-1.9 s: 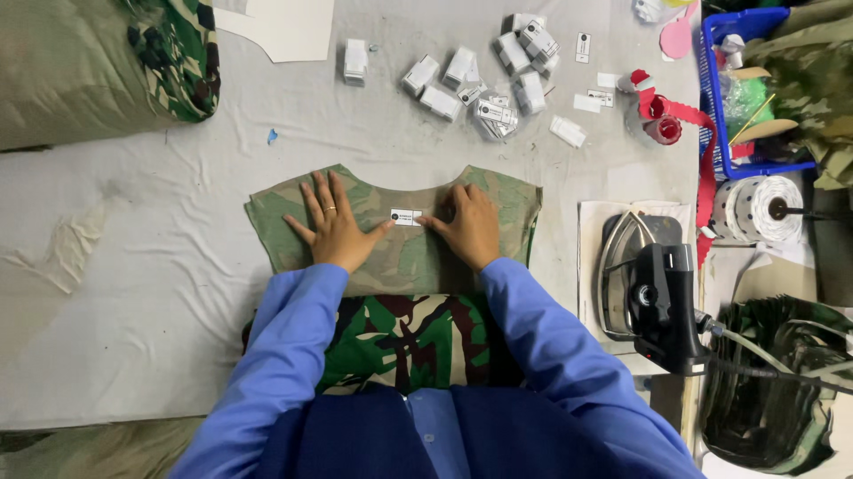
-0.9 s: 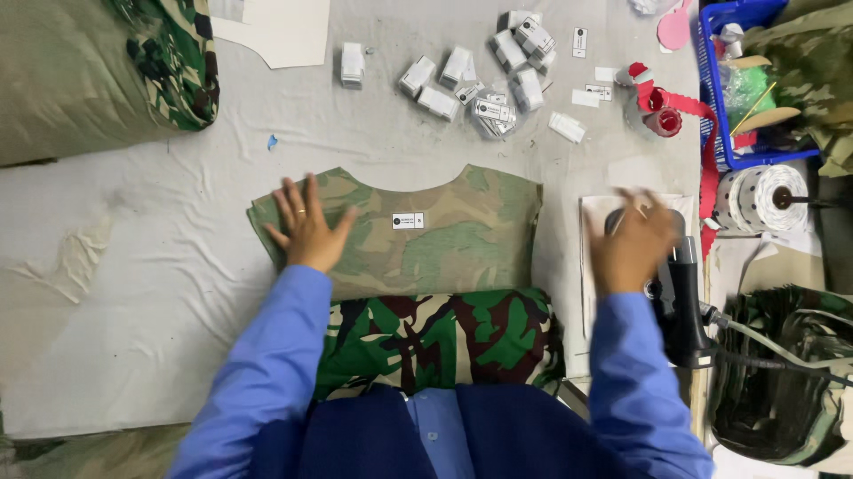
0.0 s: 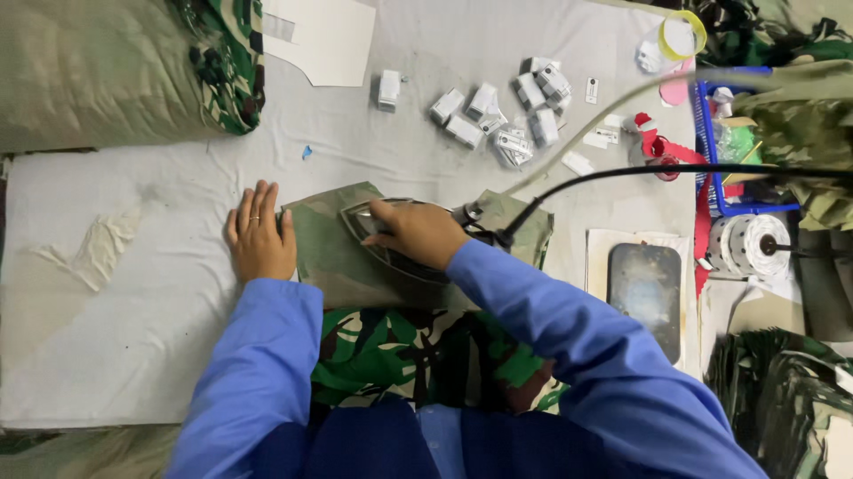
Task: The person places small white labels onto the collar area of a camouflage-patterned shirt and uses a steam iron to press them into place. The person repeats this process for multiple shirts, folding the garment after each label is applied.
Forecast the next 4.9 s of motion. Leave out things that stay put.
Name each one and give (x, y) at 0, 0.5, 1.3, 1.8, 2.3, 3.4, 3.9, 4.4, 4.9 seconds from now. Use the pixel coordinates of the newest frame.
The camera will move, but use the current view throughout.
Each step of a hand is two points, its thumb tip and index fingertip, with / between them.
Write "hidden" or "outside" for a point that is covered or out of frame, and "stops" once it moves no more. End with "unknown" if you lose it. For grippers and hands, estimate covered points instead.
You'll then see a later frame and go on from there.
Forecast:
black steam iron: (416, 245) (644, 309) (663, 307) stops
camouflage shirt panel: (426, 354) (426, 354) (423, 352) (424, 255) stops
left hand: (288, 213)/(274, 186) (305, 220)/(289, 195) (414, 355)/(424, 344) (338, 206)/(334, 198) (350, 191)/(339, 186) (390, 248)/(381, 205) stops
right hand: (371, 243)/(378, 217) (654, 261)/(676, 262) (428, 381)/(452, 353) (530, 217)/(529, 208) (522, 202)/(522, 197) (516, 144)/(517, 138) (522, 141)/(522, 131) (530, 139)/(528, 133) (520, 138)/(518, 134)

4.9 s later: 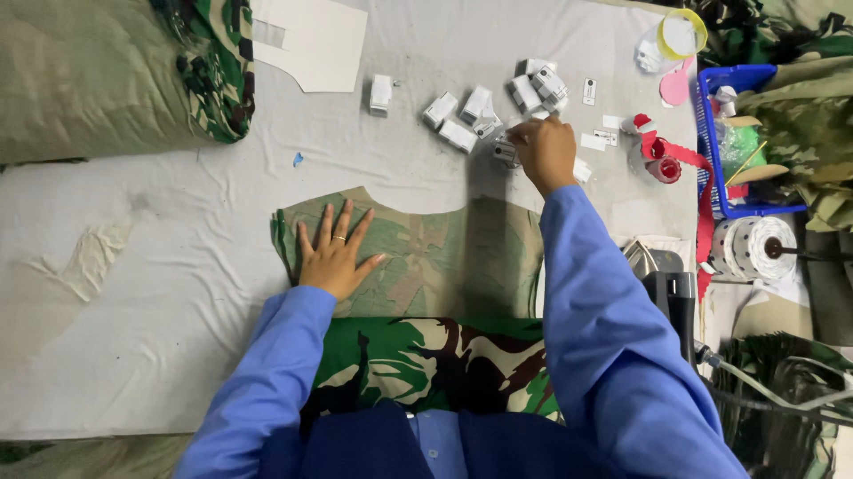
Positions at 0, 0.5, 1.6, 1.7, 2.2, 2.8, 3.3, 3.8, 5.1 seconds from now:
black steam iron: (670, 303) (670, 303) (670, 303) (670, 303) (640, 303) (435, 244) (650, 311) (666, 314) (666, 314)
camouflage shirt panel: (429, 363) (429, 363) (429, 363) (429, 363) (429, 363) (429, 363) (429, 363) (422, 363) (420, 341)
small white label: (508, 138) (424, 251) (420, 241) stops
left hand: (380, 257)/(371, 213) (388, 254)/(357, 210) (408, 244)/(360, 191) (408, 241)/(364, 190) (303, 220)/(280, 190) (279, 220)/(262, 194) (326, 239)/(319, 223) (425, 390)/(437, 366) (354, 370)/(342, 329)
right hand: (515, 141)/(513, 137) (426, 268)/(428, 248) (434, 241)/(464, 229) (438, 239)/(465, 229) (640, 259)/(658, 257) (395, 237)/(408, 210) (661, 263)/(696, 262) (456, 372)/(461, 374) (517, 361)/(519, 348)

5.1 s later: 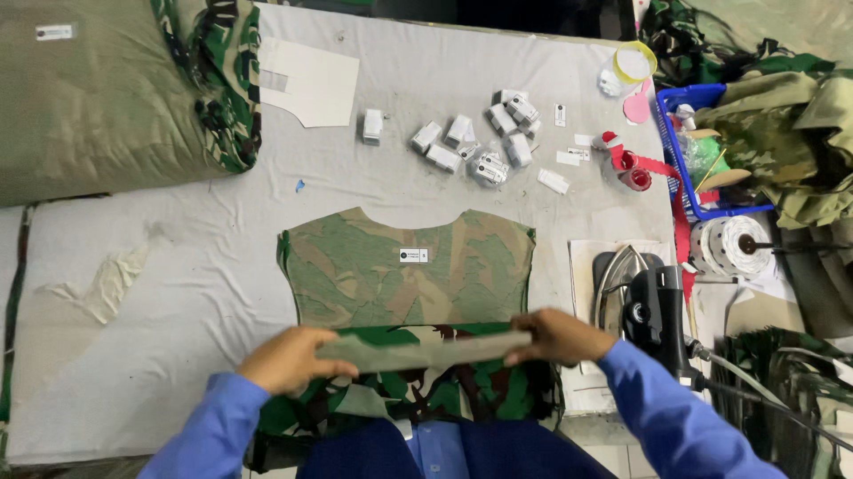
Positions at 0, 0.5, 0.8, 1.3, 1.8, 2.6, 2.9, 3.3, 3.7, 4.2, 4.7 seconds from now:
camouflage shirt panel: (420, 350) (416, 275) stops
small white label: hidden hidden hidden (499, 167) (492, 164) (495, 164) (431, 227) (419, 236) (425, 233) stops
left hand: (358, 375)/(345, 340) (340, 228)/(326, 222) (332, 216)/(324, 193) (371, 253)/(363, 213) (373, 253)/(364, 214) (373, 253)/(364, 214) (389, 248)/(380, 227) (416, 230)/(419, 226) (417, 232)/(420, 219) (422, 230)/(425, 218) (431, 237)/(424, 217)
right hand: (512, 363)/(514, 352) (487, 225)/(492, 219) (490, 200)/(498, 194) (498, 176)/(498, 160) (498, 175)/(498, 166) (497, 174)/(495, 153) (431, 233)/(430, 215) (422, 246)/(418, 221) (423, 236)/(421, 216) (437, 232)/(431, 216) (434, 242)/(432, 216)

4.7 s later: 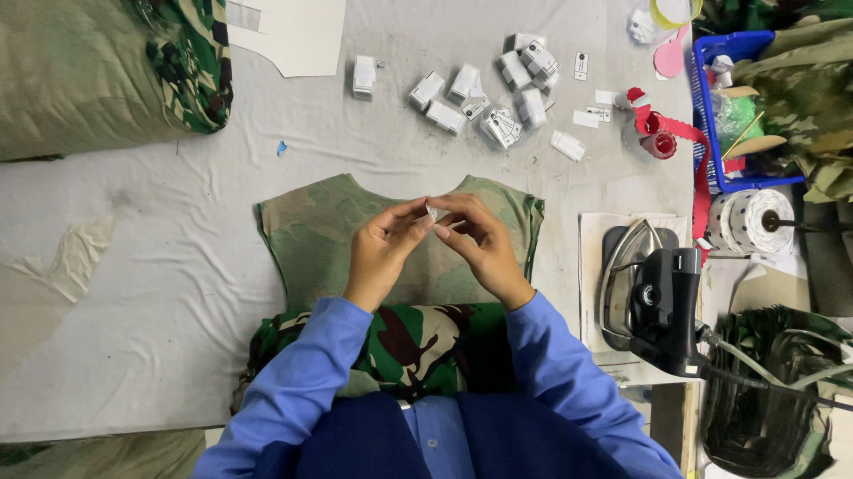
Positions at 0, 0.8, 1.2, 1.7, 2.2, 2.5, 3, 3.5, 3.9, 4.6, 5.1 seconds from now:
black steam iron: (658, 301) (658, 301) (658, 301) (658, 301) (658, 301) (658, 301) (649, 290) (369, 236) (594, 264) (659, 301) (659, 301)
camouflage shirt panel: (416, 350) (416, 350) (416, 350) (416, 350) (416, 350) (416, 350) (416, 350) (416, 350) (416, 350) (413, 361) (422, 368)
small white label: (431, 213) (416, 210) (395, 225) (411, 231) stops
small white label: hidden (491, 156) (534, 124) hidden hidden hidden hidden hidden hidden hidden hidden
left hand: (430, 224)/(423, 198) (413, 221)/(404, 194) (397, 231)/(379, 203) (389, 239)/(357, 200) (395, 240)/(342, 190) (396, 241)/(344, 192) (294, 221)/(275, 193) (265, 219)/(250, 196) (262, 221)/(255, 201) (429, 392)/(430, 360) (417, 376)/(408, 379)
right hand: (434, 230)/(432, 199) (498, 153)/(497, 150) (525, 132)/(533, 111) (418, 230)/(431, 222) (428, 233)/(455, 221) (429, 234)/(455, 223) (670, 240)/(691, 242) (324, 246)/(326, 225) (583, 219)/(603, 216) (447, 366)/(449, 365) (452, 390)/(441, 384)

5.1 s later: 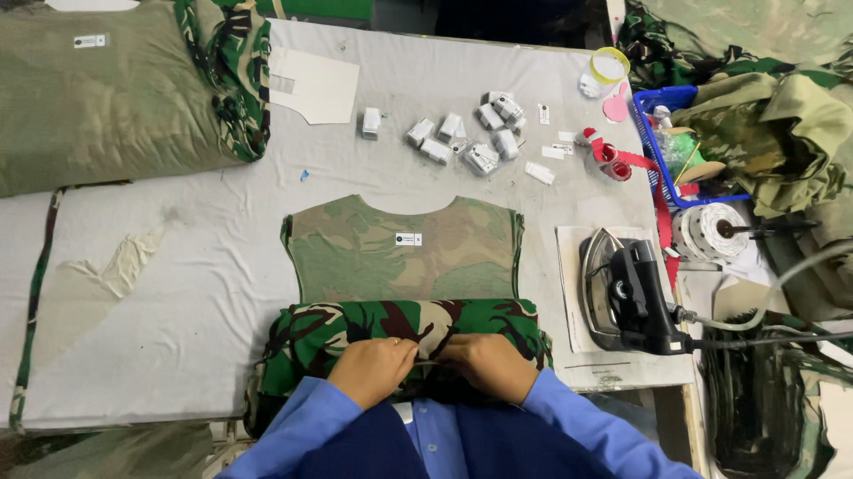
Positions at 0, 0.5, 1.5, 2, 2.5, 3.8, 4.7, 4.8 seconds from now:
black steam iron: (630, 293) (630, 293) (630, 293) (630, 293) (630, 293) (630, 293) (589, 273) (513, 248)
camouflage shirt panel: (418, 349) (424, 345) (410, 255) (404, 249) stops
small white label: hidden hidden hidden hidden (463, 157) (408, 239) stops
left hand: (413, 352)/(406, 358) (417, 367)/(416, 350) (344, 211)/(330, 213) (384, 232)/(383, 199) (374, 225)/(354, 207) (395, 243)/(352, 199) (309, 227)/(291, 202) (300, 223)/(288, 201)
right hand: (445, 364)/(435, 360) (442, 345)/(456, 341) (474, 215)/(483, 213) (480, 187)/(482, 176) (461, 152)/(464, 154) (422, 239)/(443, 222) (570, 234)/(590, 226) (500, 232)/(513, 213)

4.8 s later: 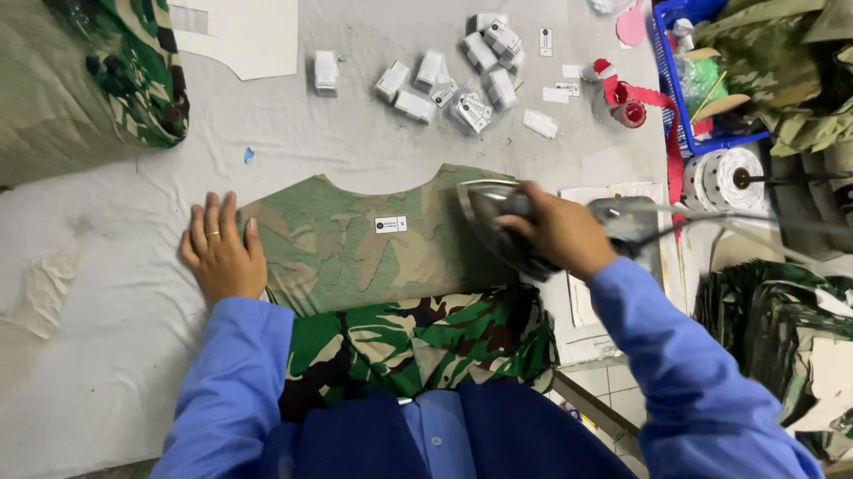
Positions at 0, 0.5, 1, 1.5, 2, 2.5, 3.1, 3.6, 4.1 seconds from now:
black steam iron: (517, 232) (460, 217) (629, 266) (643, 270) stops
camouflage shirt panel: (416, 346) (416, 346) (416, 346) (415, 362) (415, 346) (392, 269) (393, 250) (386, 252) (386, 252)
small white label: hidden hidden hidden hidden hidden hidden hidden (470, 104) (392, 223)
left hand: (254, 222)/(232, 197) (222, 226)/(206, 202) (393, 322)/(386, 289) (424, 383)/(412, 355) (430, 360)/(404, 326) (280, 266)/(280, 253) (293, 201)/(273, 202) (355, 233)/(336, 189) (365, 247)/(337, 198)
right hand: (504, 221)/(518, 193) (427, 209)/(438, 173) (607, 242)/(654, 206) (438, 389)/(452, 392) (415, 332)/(422, 318) (512, 233)/(507, 217) (475, 179)/(486, 180) (473, 114)/(477, 103) (401, 236)/(393, 216)

